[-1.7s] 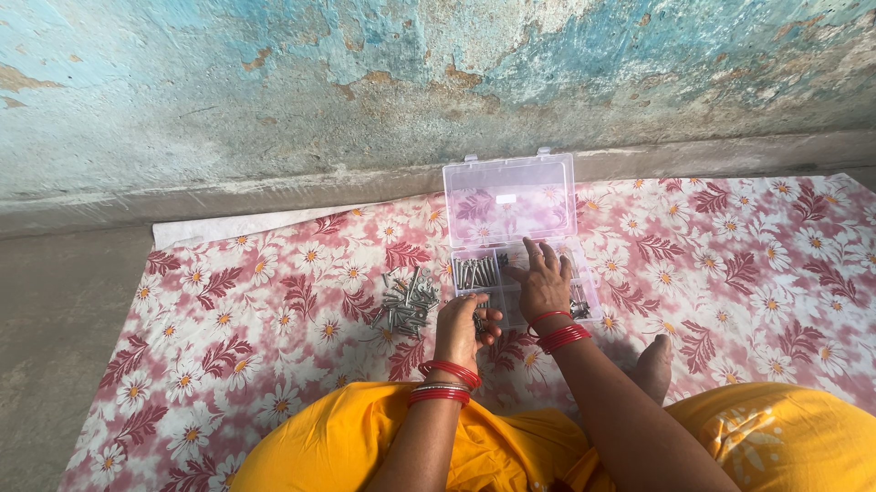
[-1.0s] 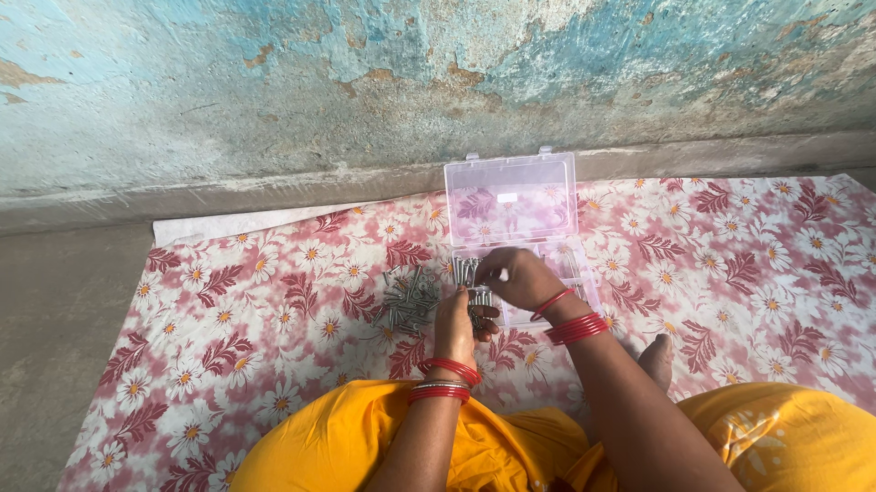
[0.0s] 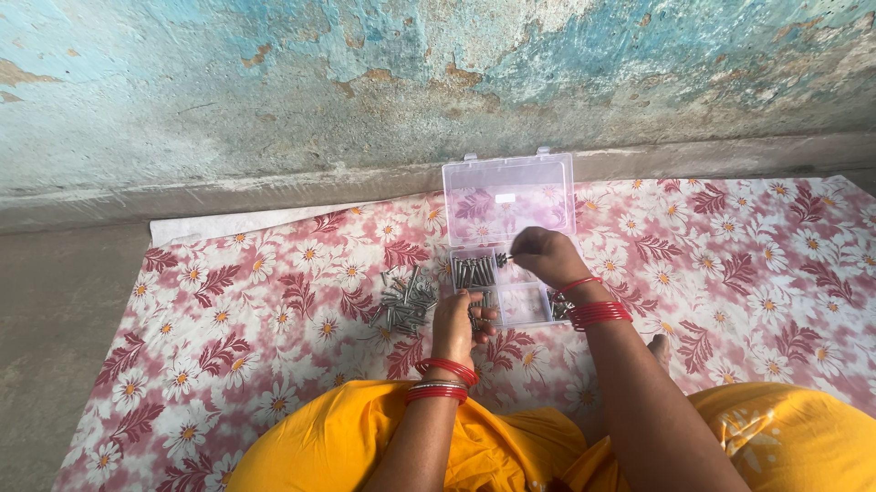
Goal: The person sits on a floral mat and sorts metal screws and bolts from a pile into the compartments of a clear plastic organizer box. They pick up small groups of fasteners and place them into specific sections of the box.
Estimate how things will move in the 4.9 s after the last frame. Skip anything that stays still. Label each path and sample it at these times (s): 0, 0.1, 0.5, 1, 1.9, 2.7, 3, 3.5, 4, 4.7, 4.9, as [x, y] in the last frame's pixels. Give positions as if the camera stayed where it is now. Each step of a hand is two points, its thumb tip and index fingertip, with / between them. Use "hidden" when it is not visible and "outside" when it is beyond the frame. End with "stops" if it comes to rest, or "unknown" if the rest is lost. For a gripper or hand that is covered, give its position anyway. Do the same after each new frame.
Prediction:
small dark screw: [511, 257] [515, 255] [525, 246] [523, 252] hidden hidden hidden hidden hidden hidden hidden
right hand: [516, 260]/[514, 254] [522, 258]/[520, 253] [528, 251]/[531, 247] [532, 245]/[536, 242] [519, 265]/[515, 270] [530, 259]/[519, 261] [534, 273]/[513, 274] [531, 274]/[512, 274] [534, 276]/[510, 271] stops

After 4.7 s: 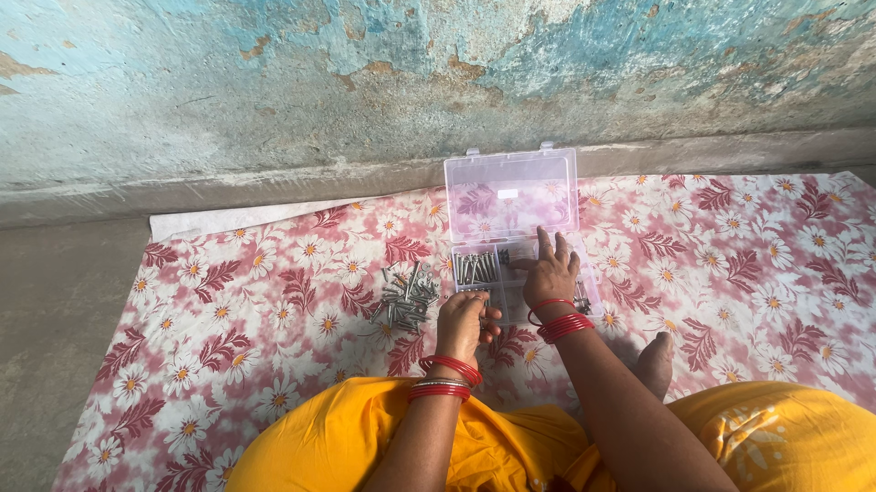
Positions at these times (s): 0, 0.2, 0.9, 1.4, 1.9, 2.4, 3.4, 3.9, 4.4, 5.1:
handful of small dark screws: [485, 321] [484, 321] hidden hidden hidden hidden hidden hidden hidden [445, 303]
left hand: [479, 298]/[486, 297] [478, 299]/[485, 297] [548, 339]/[550, 356] [532, 354]/[533, 368] [528, 369]/[530, 382] [507, 355]/[508, 366] [427, 274]/[447, 271] [419, 275]/[439, 267] [419, 276]/[442, 275] [423, 275]/[448, 277]
right hand: [533, 274]/[512, 265] [534, 273]/[511, 265] [548, 259]/[531, 254] [549, 249]/[529, 241] [546, 240]/[528, 232] [543, 239]/[527, 234] [455, 285]/[453, 283] [441, 294]/[443, 285] [447, 272]/[446, 265] [517, 261]/[514, 263]

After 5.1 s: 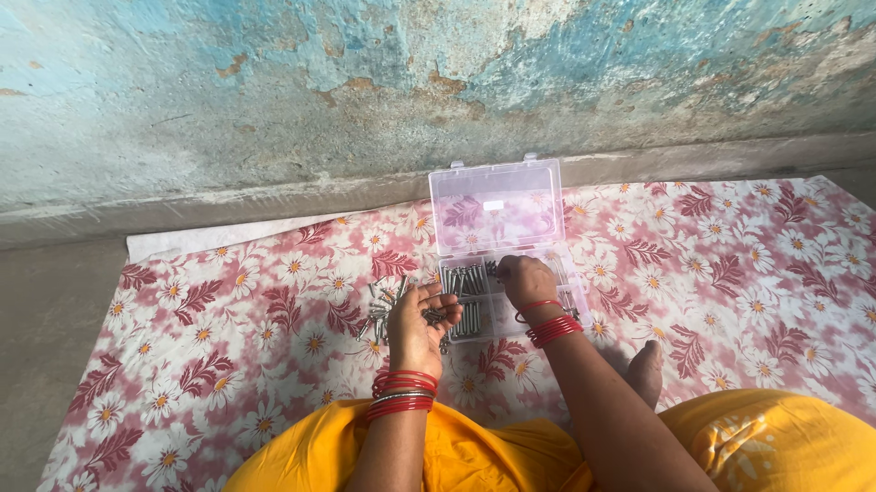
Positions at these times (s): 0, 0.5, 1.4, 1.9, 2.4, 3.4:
left hand: [411, 288]/[436, 289] [415, 289]/[437, 289] [420, 290]/[439, 288] [419, 289]/[440, 287] [422, 289]/[447, 286] [436, 292]/[445, 289]
right hand: [505, 271]/[502, 272] [496, 275]/[498, 273] [514, 282]/[494, 285] [511, 280]/[495, 282] [452, 297]/[445, 290] [496, 249]/[488, 246]

